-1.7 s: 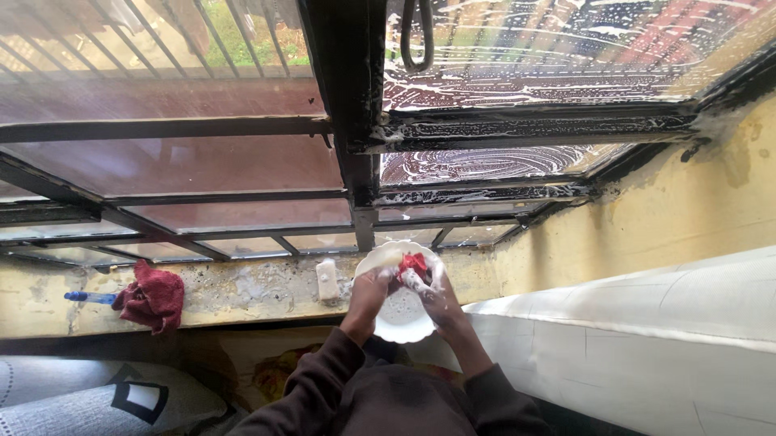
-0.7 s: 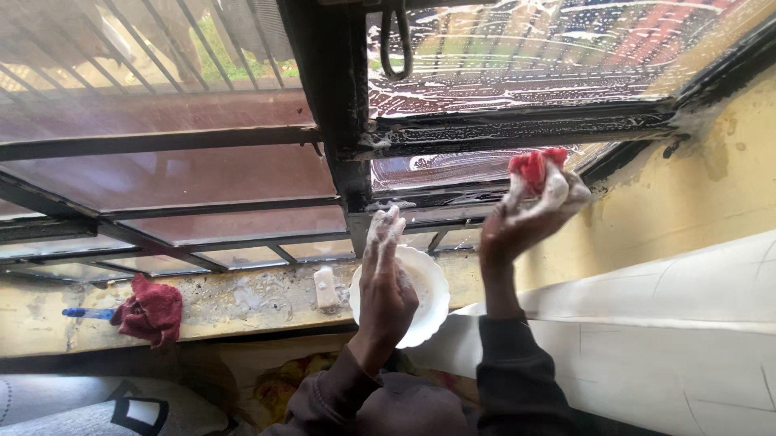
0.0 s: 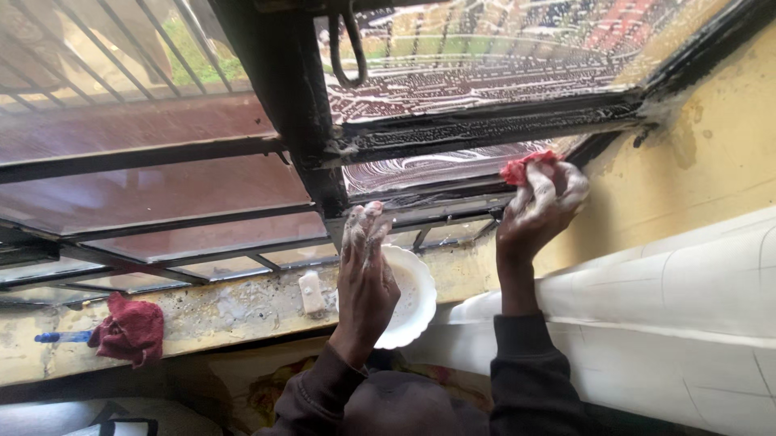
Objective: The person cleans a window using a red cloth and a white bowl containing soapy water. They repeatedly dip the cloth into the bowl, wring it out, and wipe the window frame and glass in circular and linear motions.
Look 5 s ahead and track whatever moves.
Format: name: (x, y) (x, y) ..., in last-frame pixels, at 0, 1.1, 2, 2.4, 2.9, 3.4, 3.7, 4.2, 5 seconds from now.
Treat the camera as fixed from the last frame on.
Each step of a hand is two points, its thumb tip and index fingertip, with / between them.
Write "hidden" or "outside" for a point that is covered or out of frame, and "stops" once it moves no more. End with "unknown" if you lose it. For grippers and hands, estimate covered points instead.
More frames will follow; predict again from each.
small soapy red cloth: (529, 168) (363, 196) (399, 177) (546, 161) (552, 153) (459, 172) (530, 159) (531, 161) (421, 174)
left hand: (376, 262)/(383, 220) (388, 284)/(388, 253) (383, 261)/(373, 226) (398, 253)/(390, 212) (400, 256)/(390, 210) (402, 258)/(390, 211) (400, 258)/(391, 213) (403, 263)/(392, 213) (406, 260)/(390, 214)
right hand: (517, 177)/(516, 164) (369, 206)/(367, 190) (396, 174)/(413, 146) (545, 172)/(555, 151) (561, 151)/(568, 142) (464, 182)/(483, 178) (523, 160)/(545, 137) (523, 161)/(528, 154) (439, 195)/(450, 180)

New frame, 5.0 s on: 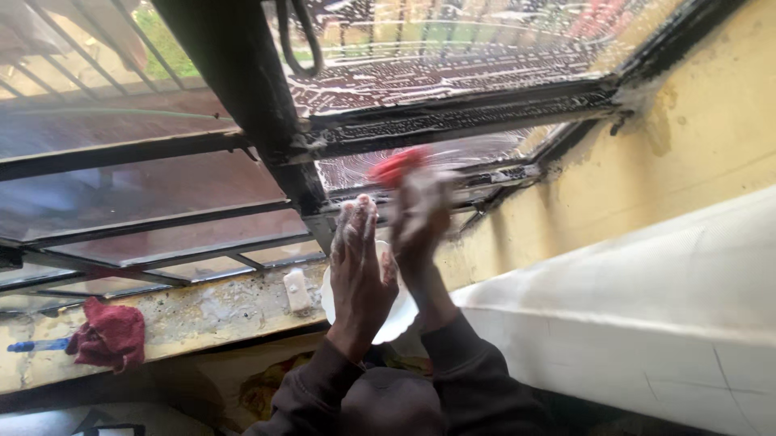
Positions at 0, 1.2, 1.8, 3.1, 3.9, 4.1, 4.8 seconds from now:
small soapy red cloth: (399, 166) (473, 150) (509, 156) (474, 175) (501, 177) (504, 176) (484, 191)
left hand: (388, 253)/(368, 207) (384, 254)/(372, 209) (382, 251)/(374, 205) (382, 252)/(371, 204) (370, 258)/(384, 210) (370, 257)/(381, 209) (377, 256)/(374, 208)
right hand: (418, 186)/(429, 171) (438, 171)/(453, 151) (503, 179)/(518, 152) (475, 185)/(478, 179) (498, 184)/(501, 169) (497, 189)/(503, 184) (471, 193)/(479, 189)

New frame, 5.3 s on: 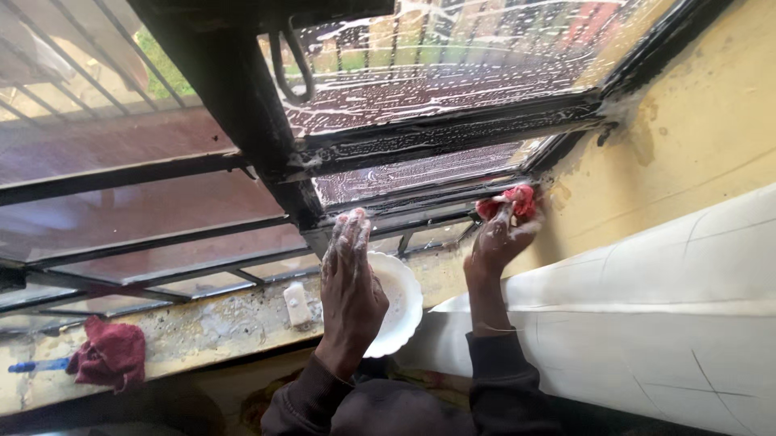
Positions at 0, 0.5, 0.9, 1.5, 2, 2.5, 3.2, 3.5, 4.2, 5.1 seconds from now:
small soapy red cloth: (509, 202) (411, 221) (469, 204) (421, 206) (333, 239) (443, 223) (327, 234) (341, 226) (365, 223) (411, 206)
left hand: (361, 269)/(365, 222) (361, 266)/(364, 222) (371, 278)/(373, 245) (357, 261)/(363, 241) (326, 265)/(335, 243) (356, 264)/(369, 250) (315, 255)/(314, 245) (320, 239)/(330, 234) (336, 236)/(348, 230) (357, 236)/(365, 220)
right hand: (508, 199)/(517, 193) (416, 212)/(404, 221) (466, 189)/(467, 195) (433, 209)/(435, 198) (330, 248)/(338, 234) (435, 228)/(457, 207) (320, 246)/(323, 222) (339, 221)/(333, 212) (367, 220)/(362, 213) (406, 216)/(416, 192)

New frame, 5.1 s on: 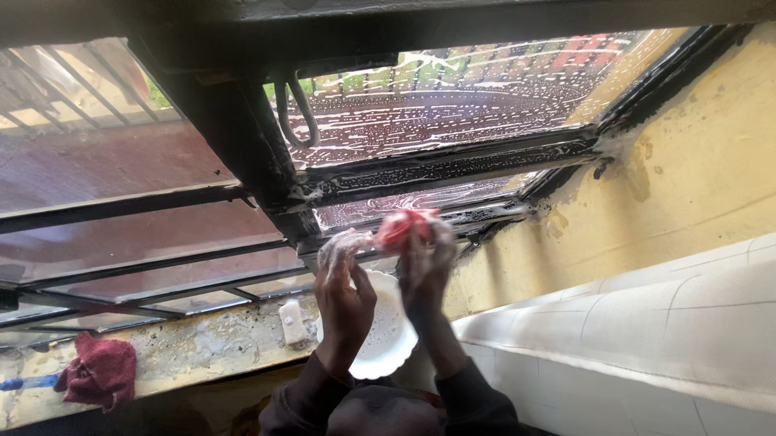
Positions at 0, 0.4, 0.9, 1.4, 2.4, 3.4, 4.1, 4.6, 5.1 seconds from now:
small soapy red cloth: (406, 228) (482, 209) (463, 217) (389, 233) (383, 233) (448, 222) (389, 234) (479, 217) (455, 220)
left hand: (352, 258)/(360, 242) (364, 260)/(373, 240) (354, 270)/(368, 236) (355, 266)/(363, 237) (348, 269)/(357, 237) (349, 266)/(359, 237) (353, 263)/(358, 237) (369, 264)/(364, 237) (355, 272)/(359, 237)
right hand: (401, 237)/(411, 214) (480, 216)/(493, 193) (454, 218)/(452, 215) (378, 244)/(385, 229) (371, 241)/(381, 229) (435, 231)/(438, 217) (379, 249)/(381, 231) (465, 226)/(468, 213) (454, 222)/(457, 207)

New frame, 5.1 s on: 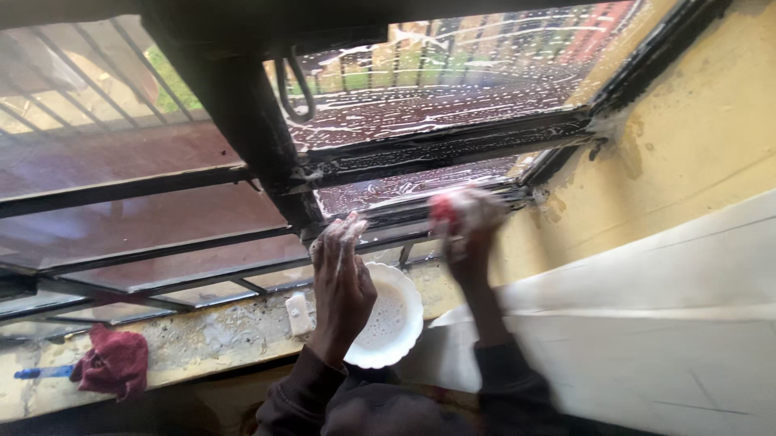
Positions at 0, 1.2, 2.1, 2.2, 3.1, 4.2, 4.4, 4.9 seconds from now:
small soapy red cloth: (453, 210) (445, 206) (387, 226) (341, 228) (333, 222) (342, 206) (477, 188) (396, 194)
left hand: (355, 261)/(359, 225) (351, 258)/(351, 224) (370, 280)/(349, 235) (375, 277)/(338, 236) (356, 285)/(347, 238) (361, 256)/(347, 201) (421, 259)/(444, 203) (377, 242)/(381, 223)
right hand: (452, 211)/(455, 196) (438, 205)/(448, 190) (386, 228)/(387, 213) (353, 222)/(351, 211) (343, 233)/(338, 211) (357, 214)/(352, 191) (463, 184)/(463, 168) (396, 204)/(394, 191)

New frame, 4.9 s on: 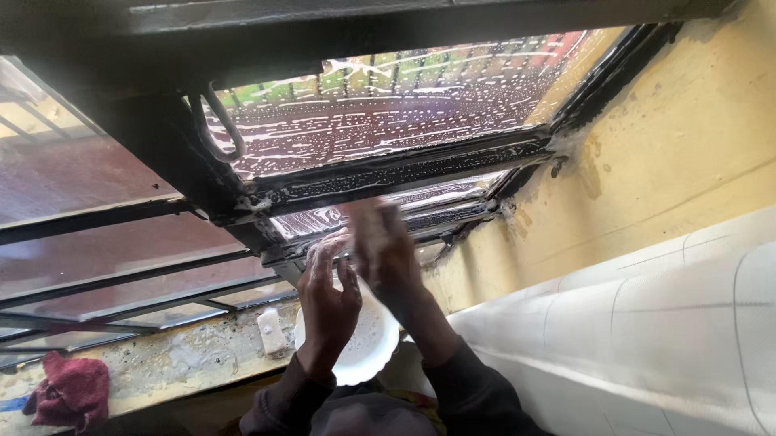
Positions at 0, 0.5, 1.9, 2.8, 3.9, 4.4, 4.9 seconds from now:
small soapy red cloth: (361, 211) (483, 189) (490, 184) (463, 196) (464, 192) (450, 197) (429, 203)
left hand: (343, 261)/(347, 241) (334, 268)/(342, 248) (331, 277)/(346, 251) (335, 276)/(349, 256) (337, 278)/(350, 256) stops
right hand: (361, 221)/(359, 207) (491, 193)/(481, 179) (471, 189)/(478, 169) (456, 202)/(457, 180) (449, 211)/(456, 179) (459, 196)/(458, 187) (433, 232)/(441, 190)

